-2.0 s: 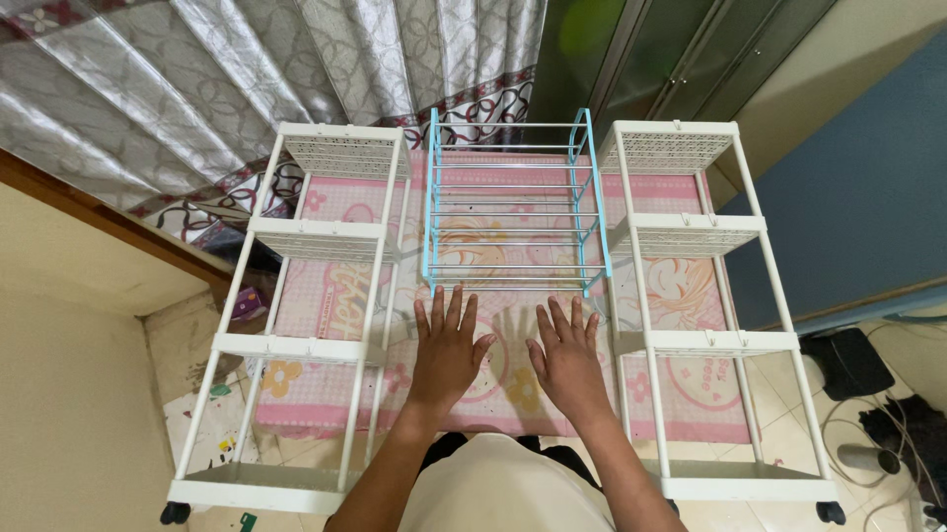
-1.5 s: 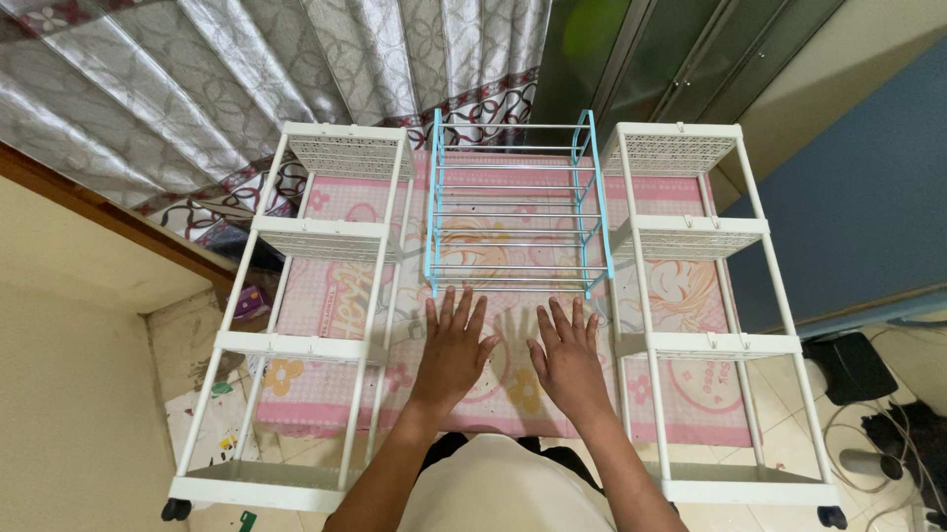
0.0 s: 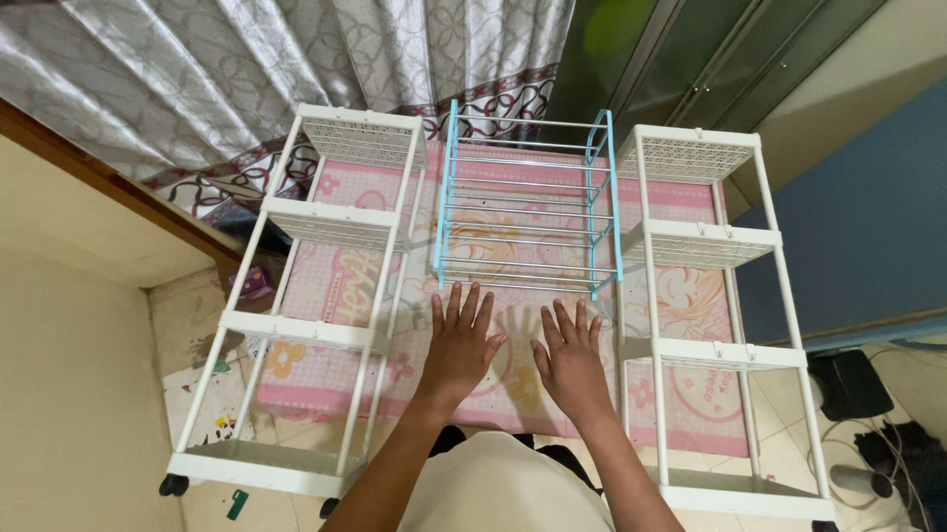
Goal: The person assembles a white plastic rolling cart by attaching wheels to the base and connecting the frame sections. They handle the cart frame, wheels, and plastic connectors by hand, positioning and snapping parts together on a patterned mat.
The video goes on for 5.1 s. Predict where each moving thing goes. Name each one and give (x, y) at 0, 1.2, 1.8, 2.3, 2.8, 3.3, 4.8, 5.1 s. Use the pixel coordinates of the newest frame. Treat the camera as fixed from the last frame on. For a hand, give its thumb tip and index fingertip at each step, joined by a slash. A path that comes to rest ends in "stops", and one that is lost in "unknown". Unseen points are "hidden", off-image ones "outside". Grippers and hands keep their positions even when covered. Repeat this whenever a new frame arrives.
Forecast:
white plastic rolling cart: (318, 273) (318, 273) (318, 273) (318, 273) (326, 278) (313, 260) (362, 192) (364, 198)
left hand: (504, 337)/(488, 295) (435, 412)/(424, 379) (338, 419)/(323, 388) (254, 417)/(237, 383) (259, 403)/(265, 388) (240, 411)/(250, 401) (301, 316)/(301, 312) (307, 312)/(307, 303)
right hand: (534, 344)/(546, 309) (510, 397)/(511, 362) (448, 409)/(450, 374) (399, 411)/(414, 372) (411, 394)/(428, 368) (410, 404)/(428, 378) (444, 307)/(447, 300) (444, 305)/(446, 298)

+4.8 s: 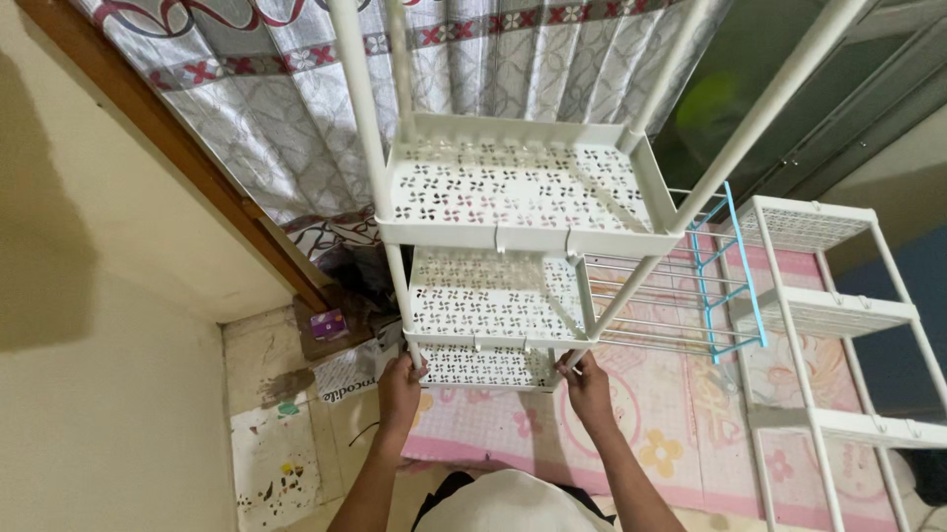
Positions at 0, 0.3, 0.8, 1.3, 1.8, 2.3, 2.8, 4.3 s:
white plastic rolling cart: (506, 254) (502, 259) (493, 283) (506, 288) (488, 272) (484, 255) (488, 258) (492, 279)
left hand: (423, 366)/(421, 362) (422, 362)/(421, 353) (423, 353)/(400, 329) (429, 353)/(411, 322) (424, 354)/(418, 338) (430, 353)/(424, 338) (423, 340)/(412, 316) (400, 375)/(404, 380)
right hand: (561, 367)/(566, 360) (559, 365)/(561, 358) (557, 364)/(562, 353) (581, 359)/(595, 315) (573, 306)/(574, 282) (562, 273)/(560, 257) (570, 305)/(571, 290) (573, 378)/(585, 347)

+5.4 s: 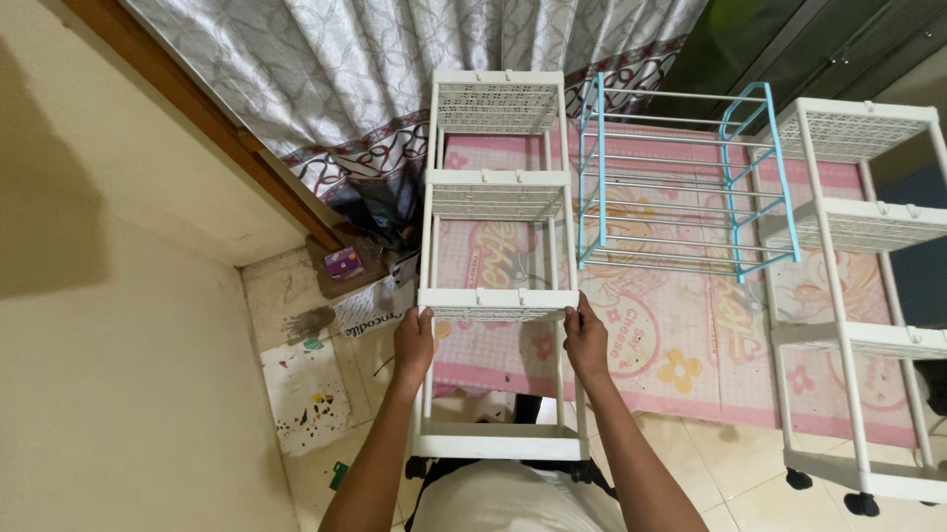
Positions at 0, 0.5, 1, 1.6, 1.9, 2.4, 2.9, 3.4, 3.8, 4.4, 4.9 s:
blue rack with metal rods: (678, 185) (678, 185) (678, 185) (678, 185) (678, 185) (678, 185) (678, 185) (683, 209) (693, 228) (664, 241) (677, 242)
left hand: (427, 309)/(428, 314) (431, 305)/(431, 311) (419, 295)/(420, 303) (428, 307)/(403, 287) (470, 329)/(455, 306) (574, 318)/(565, 292) (607, 274)/(608, 241) (594, 299)/(591, 277) (594, 332)/(595, 313) (561, 282)/(554, 260) (559, 301)/(557, 260)
right hand: (570, 308)/(575, 290) (571, 307)/(576, 289) (556, 314)/(564, 293) (565, 334)/(575, 313) (603, 341)/(613, 320) (702, 317)/(713, 296) (740, 287)/(741, 256) (734, 317)/(735, 287) (749, 354)/(749, 328) (756, 302)/(755, 286) (765, 319)/(775, 289)

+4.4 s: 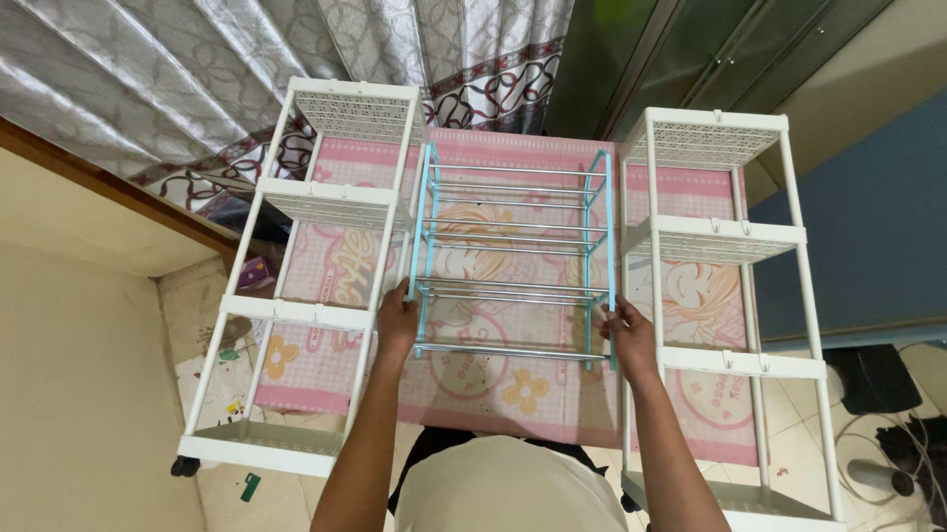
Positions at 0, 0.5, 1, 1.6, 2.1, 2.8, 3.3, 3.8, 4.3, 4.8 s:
left hand: (413, 300)/(406, 276) (403, 321)/(399, 279) (404, 326)/(396, 297) (398, 315)/(399, 277) (405, 308)/(402, 279) (410, 314)/(406, 290) (450, 346)/(447, 320) (474, 406)/(474, 378) (509, 426)/(507, 397) (615, 432)/(607, 399)
right hand: (611, 314)/(616, 296) (612, 334)/(625, 302) (624, 340)/(643, 309) (617, 336)/(631, 302) (613, 328)/(622, 301) (608, 336)/(616, 309) (622, 344)/(633, 319) (621, 397)/(630, 369) (664, 420)/(667, 392) (794, 425)/(796, 396)

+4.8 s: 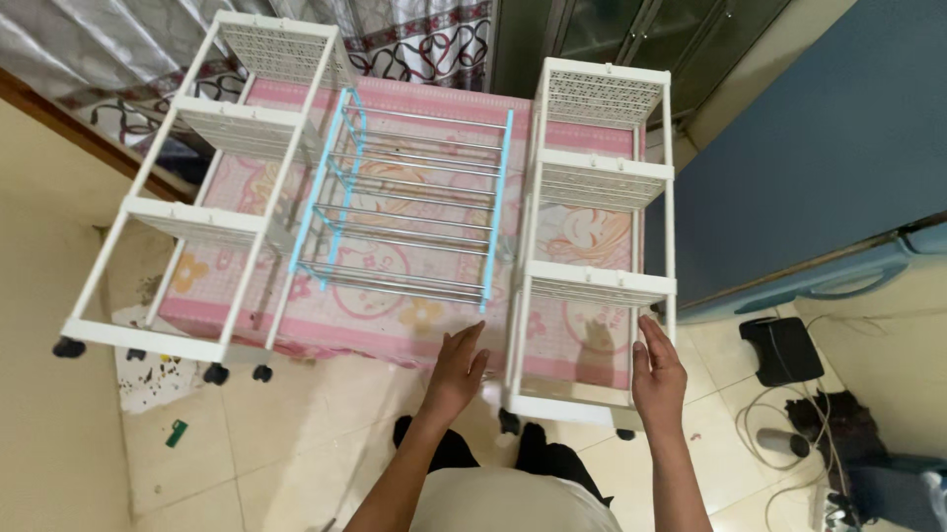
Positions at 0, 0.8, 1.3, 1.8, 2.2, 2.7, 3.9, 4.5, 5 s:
white plastic rolling cart: (596, 229) (596, 229) (601, 233) (612, 219) (654, 171) (656, 172) (660, 196) (670, 174) (638, 193)
left hand: (485, 354)/(481, 324) (523, 343)/(510, 312) (521, 320)/(515, 295) (519, 312)/(513, 307) (544, 297)/(535, 286) (552, 290)/(549, 269) (545, 300)/(548, 279) (547, 291)/(544, 262) (541, 290)/(535, 262)
right hand: (638, 344)/(641, 317) (658, 336)/(674, 308) (653, 325)/(654, 310) (672, 314)/(661, 318) (705, 295)/(700, 297) (693, 285)/(687, 305) (695, 305)/(685, 321) (710, 299)/(702, 310) (686, 301)/(677, 298)

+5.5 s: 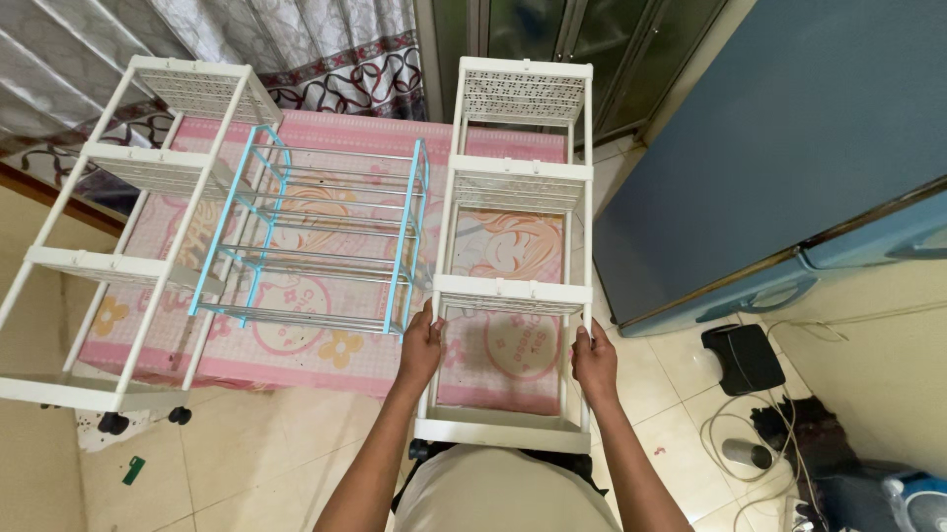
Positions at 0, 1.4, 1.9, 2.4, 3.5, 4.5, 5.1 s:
left hand: (439, 322)/(433, 295) (432, 369)/(419, 345) (412, 398)/(403, 379) (310, 422)/(304, 400) (172, 379)/(171, 359) (69, 360)/(74, 337) (53, 357)/(55, 333)
right hand: (580, 328)/(576, 316) (581, 340)/(589, 313) (557, 348)/(558, 317) (450, 373)/(444, 349) (308, 359)/(292, 340) (200, 373)/(194, 347) (188, 369)/(218, 339)

